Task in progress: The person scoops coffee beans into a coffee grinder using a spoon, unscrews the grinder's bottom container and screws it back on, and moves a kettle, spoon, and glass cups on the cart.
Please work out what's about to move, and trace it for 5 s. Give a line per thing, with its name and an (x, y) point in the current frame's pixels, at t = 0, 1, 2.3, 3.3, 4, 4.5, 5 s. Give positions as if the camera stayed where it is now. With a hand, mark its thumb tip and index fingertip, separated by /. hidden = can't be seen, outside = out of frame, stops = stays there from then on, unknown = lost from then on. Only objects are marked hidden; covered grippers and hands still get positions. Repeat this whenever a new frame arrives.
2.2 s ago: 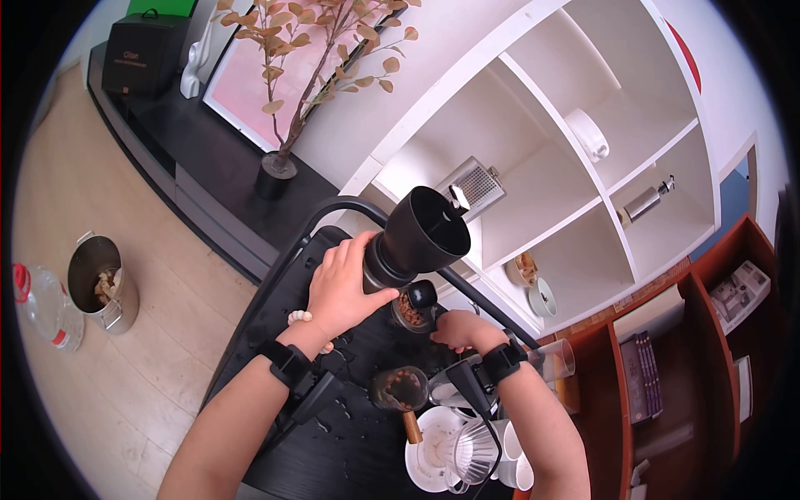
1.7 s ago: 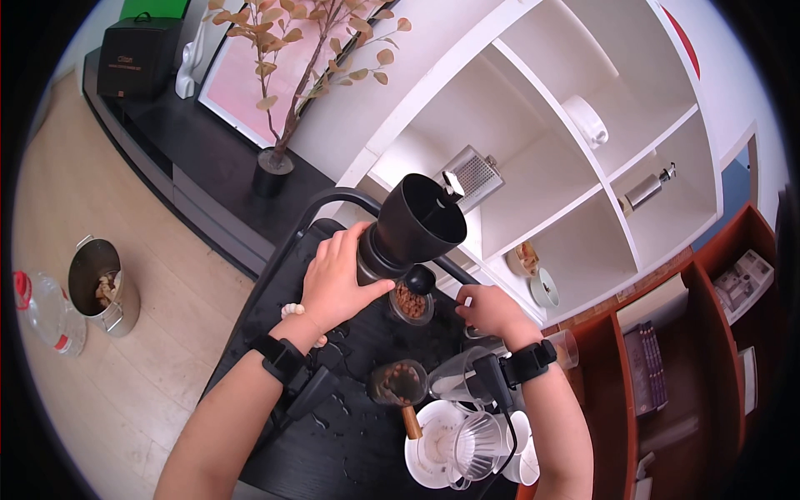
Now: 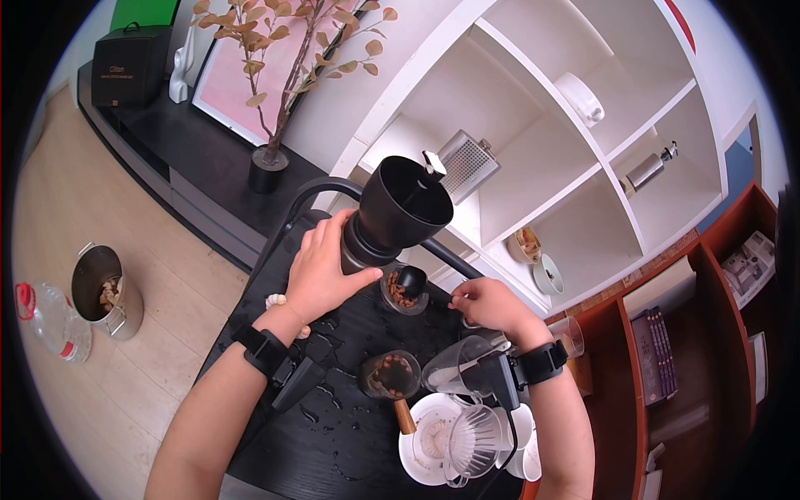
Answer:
black coffee grinder top with crank: hidden (400, 207) hidden (400, 207) (436, 205) (514, 227) (616, 356)
glass grinder jar: hidden (357, 255) hidden (355, 255) (362, 248) (420, 268) (499, 355)
black coffee scoop: (422, 286) (474, 183) (423, 288) hidden hidden hidden hidden
right hand: (458, 302)/(455, 301) (509, 227)/(508, 226) (454, 309)/(455, 309) (364, 263)/(401, 220) (396, 232)/(419, 215) (469, 253)/(468, 229) (578, 381)/(583, 347)

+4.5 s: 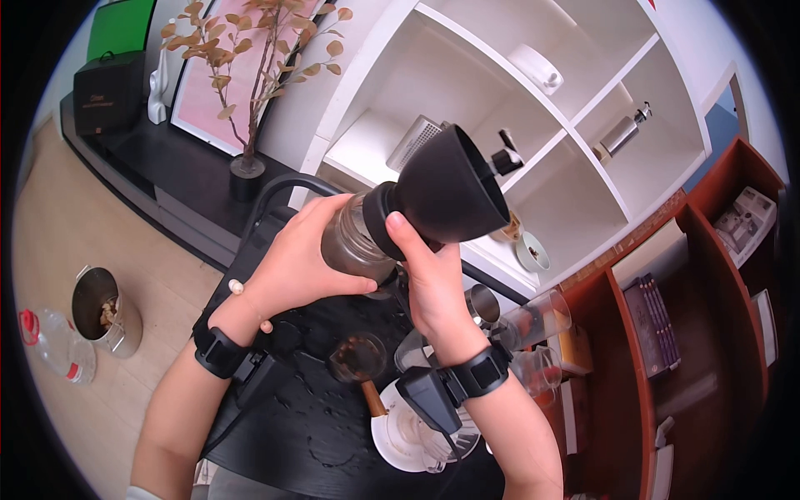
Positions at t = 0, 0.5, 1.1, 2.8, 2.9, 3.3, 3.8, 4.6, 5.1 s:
black coffee grinder top with crank: (442, 190) (577, 317) (572, 381) (546, 371) stops
glass grinder jar: (358, 242) (437, 322) (454, 384) hidden (399, 337) hidden hidden (456, 318) (456, 321)
left hand: (370, 283)/(351, 199) (434, 376)/(436, 272) (420, 413)/(479, 349) unknown
right hand: (392, 219)/(400, 199) (526, 346)/(535, 310) (532, 389)/(557, 360) (507, 382)/(529, 353) unknown

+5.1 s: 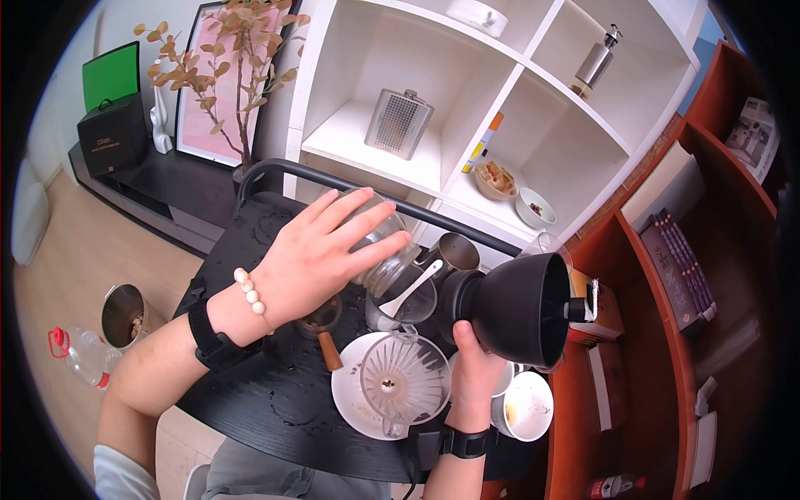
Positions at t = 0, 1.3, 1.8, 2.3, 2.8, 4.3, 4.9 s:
black coffee grinder top with crank: (511, 307) (463, 256) (434, 231) (438, 238) (415, 239) (268, 158) (264, 152)
glass grinder jar: (379, 249) (341, 320) (343, 308) (336, 316) (325, 296) (269, 217) (262, 213)
left hand: (342, 255)/(401, 235) (345, 375)/(345, 254) (352, 361)/(343, 240) (336, 365)/(336, 253) (336, 339)/(323, 234) (274, 228)/(240, 181) (217, 217)/(229, 231)
right hand: (452, 322)/(490, 291) (373, 330)/(411, 261) (346, 296)/(373, 263) (353, 304)/(391, 252) (329, 295)/(368, 253) (462, 342)/(471, 319) (499, 286)/(501, 268)

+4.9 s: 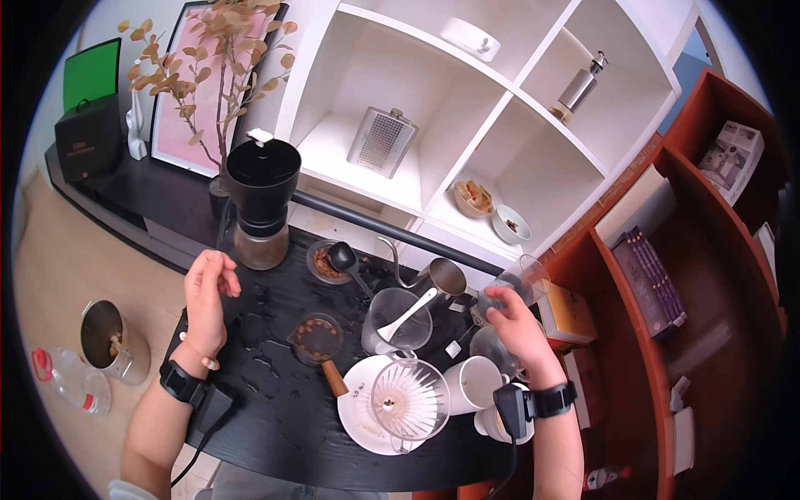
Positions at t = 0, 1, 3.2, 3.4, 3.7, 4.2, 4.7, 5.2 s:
steel gooseneck kettle: (440, 284) (441, 288) (507, 333) (503, 335) (507, 326) (515, 325) (475, 288) (436, 285)
left hand: (216, 251)/(229, 265) (221, 254)/(234, 278) (230, 259)/(240, 283) stops
right hand: (489, 310)/(490, 292) (460, 304)/(462, 309) (547, 322)/(545, 332) (542, 323)/(541, 333) (547, 315)/(544, 325) (558, 315)/(555, 324) (518, 295)/(516, 299) (464, 302)/(458, 309)

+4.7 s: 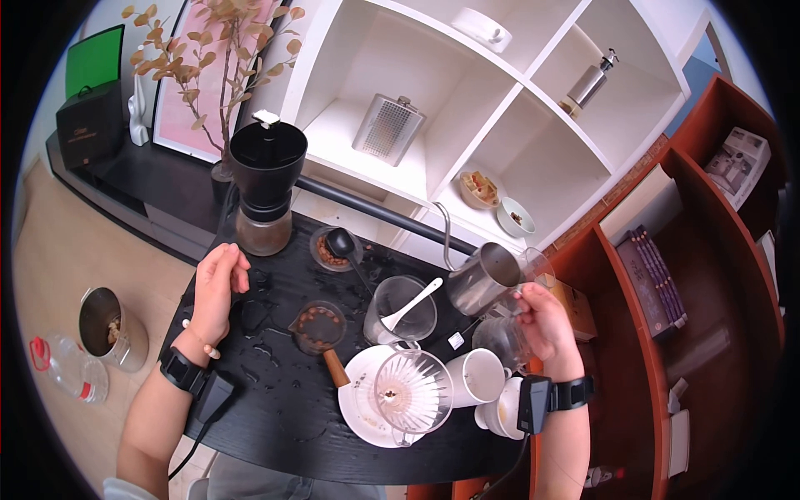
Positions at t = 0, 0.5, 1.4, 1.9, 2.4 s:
steel gooseneck kettle: (482, 279) (441, 274) (420, 275) stops
right hand: (525, 288)/(522, 292) (469, 293)/(463, 300) (430, 288)/(437, 280) (416, 295)/(412, 293) (421, 287)/(415, 285)

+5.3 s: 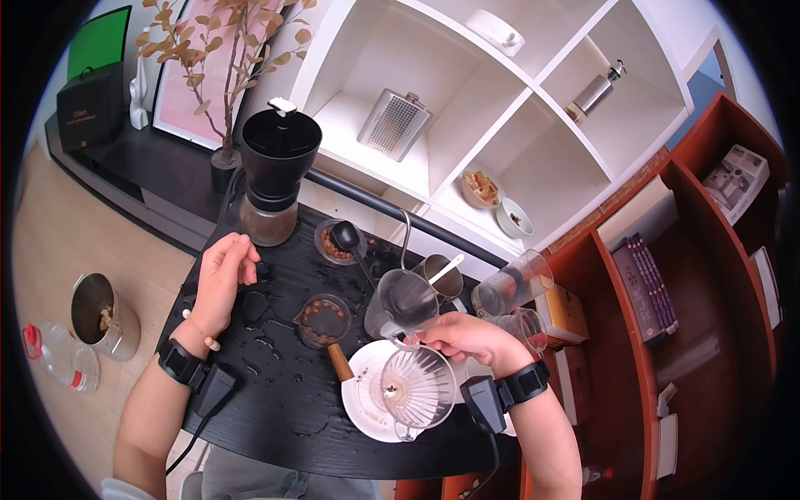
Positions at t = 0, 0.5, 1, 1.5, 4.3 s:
clear glass pitcher: (401, 305) (401, 303) (415, 298) (541, 315) (527, 371)
right hand: (417, 338)/(412, 347) (410, 335)/(410, 341) (445, 314)/(437, 324) (588, 333)/(572, 328) (527, 383)/(536, 384)

